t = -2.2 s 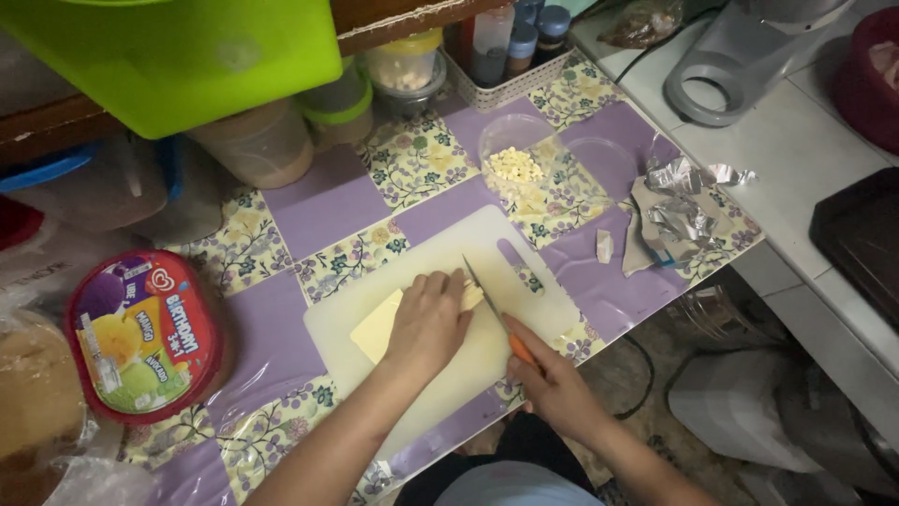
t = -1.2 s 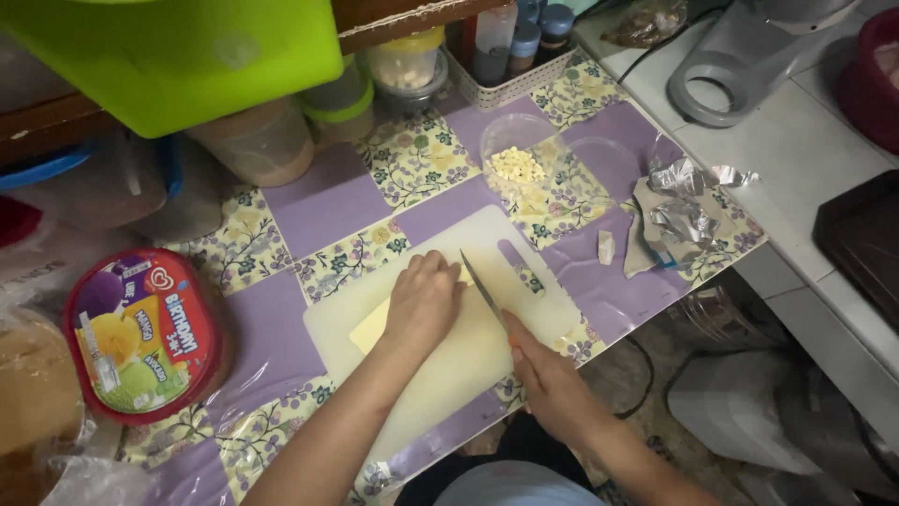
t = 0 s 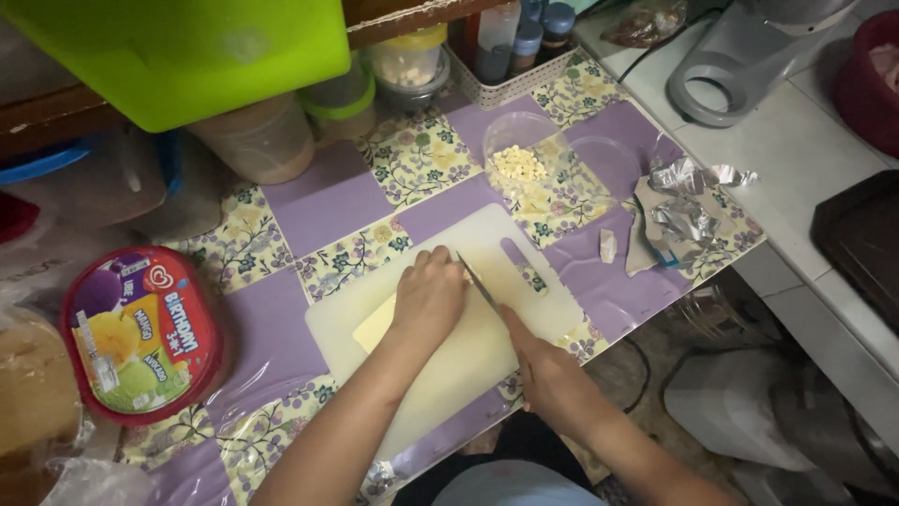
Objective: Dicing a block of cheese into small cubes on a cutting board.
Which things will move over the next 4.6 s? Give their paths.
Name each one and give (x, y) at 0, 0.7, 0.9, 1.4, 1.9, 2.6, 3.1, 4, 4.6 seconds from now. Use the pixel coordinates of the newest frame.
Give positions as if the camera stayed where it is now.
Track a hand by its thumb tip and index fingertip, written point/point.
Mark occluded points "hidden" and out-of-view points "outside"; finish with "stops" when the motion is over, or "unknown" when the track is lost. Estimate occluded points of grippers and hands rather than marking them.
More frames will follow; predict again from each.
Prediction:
left hand: (456, 278)/(453, 277) (456, 285)/(454, 276) (458, 286)/(455, 276) (450, 288)/(450, 279) (452, 286)/(450, 276) (444, 293)/(448, 287) (447, 294)/(449, 278) (446, 296)/(442, 284) (438, 292)/(439, 287)
right hand: (513, 349)/(505, 309) (515, 351)/(501, 310) (521, 342)/(504, 310) (515, 353)/(496, 312) (520, 347)/(508, 310) (532, 354)/(512, 309) (513, 352)/(494, 315) (508, 352)/(498, 319) (505, 362)/(484, 316)

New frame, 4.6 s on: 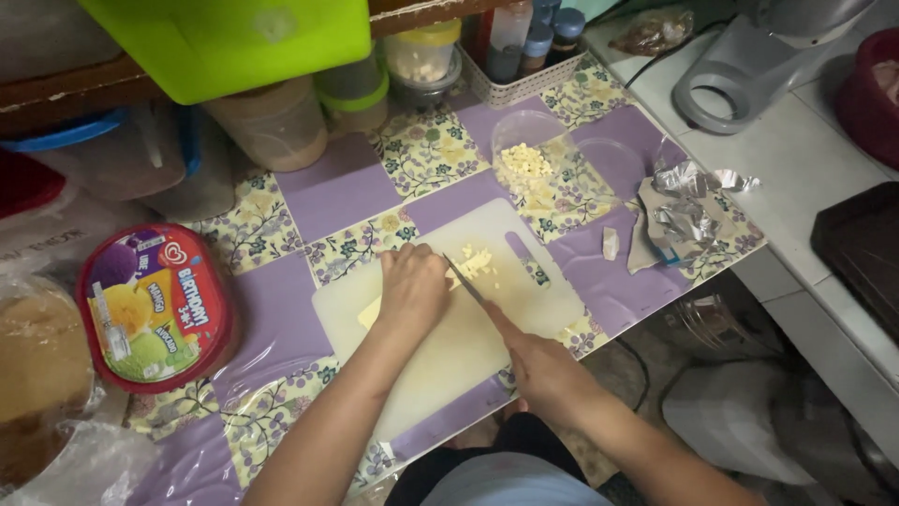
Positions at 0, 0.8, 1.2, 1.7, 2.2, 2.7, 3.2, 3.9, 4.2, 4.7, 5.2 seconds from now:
orange-handled knife: (480, 299) (477, 302) (487, 302) (477, 308) (477, 303) (493, 294) (497, 306) (491, 308) (479, 309) stops
left hand: (441, 281)/(441, 275) (438, 284)/(441, 277) (427, 286)/(436, 290) (439, 286)/(440, 286) (440, 288)/(433, 289) (438, 292)/(432, 288) (457, 292)/(456, 289) (438, 287)/(434, 265) (439, 290)/(432, 276) (440, 291)/(436, 283) (438, 294)/(434, 284)
right hand: (504, 346)/(485, 302) (502, 344)/(487, 309) (523, 350)/(494, 304) (507, 365)/(485, 313) (513, 348)/(488, 309) (527, 344)/(502, 303) (535, 353)/(507, 314) (528, 356)/(501, 317) (515, 355)/(492, 318) (509, 359)/(487, 317) (513, 350)/(486, 317)

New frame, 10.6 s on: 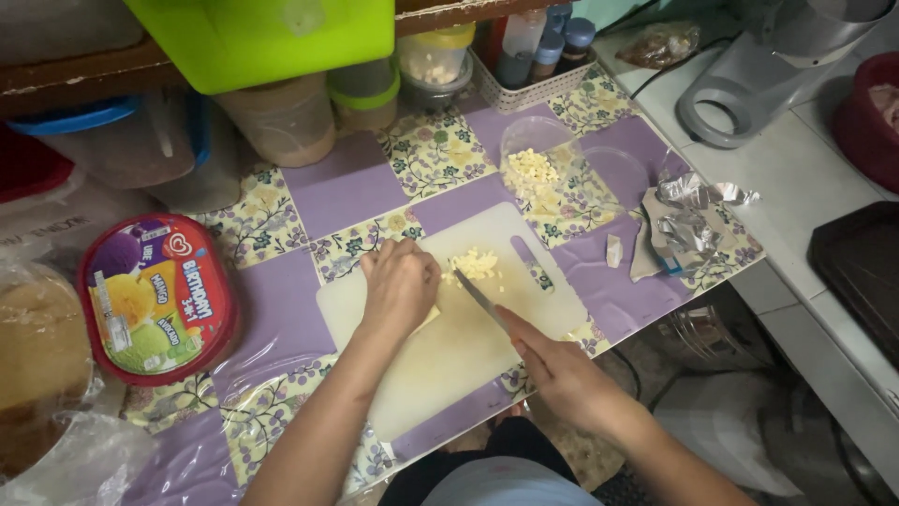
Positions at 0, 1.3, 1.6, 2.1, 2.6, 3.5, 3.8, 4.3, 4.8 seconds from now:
orange-handled knife: (490, 309) (504, 306) (516, 309) (531, 316) (532, 317) (512, 293) (508, 300) (549, 242) (589, 154)
bunch of cut cheese pieces: (461, 268) (471, 265) (474, 264) (477, 264) (480, 265) (481, 268) (473, 261) (500, 202) (539, 155)
left hand: (431, 270)/(432, 274) (440, 272)/(452, 263) (485, 283)/(465, 259) (474, 270)/(465, 256) (492, 279)/(478, 264) (483, 296)/(464, 250) (473, 280)/(469, 244) (509, 221)/(498, 186) (530, 152)/(531, 105)
right hand: (523, 351)/(498, 314) (538, 356)/(516, 311) (548, 362)/(523, 318) (567, 369)/(544, 329) (563, 368)/(541, 327) (531, 329)/(524, 302) (527, 332)/(517, 303) (573, 272)/(555, 242) (603, 183)/(594, 157)

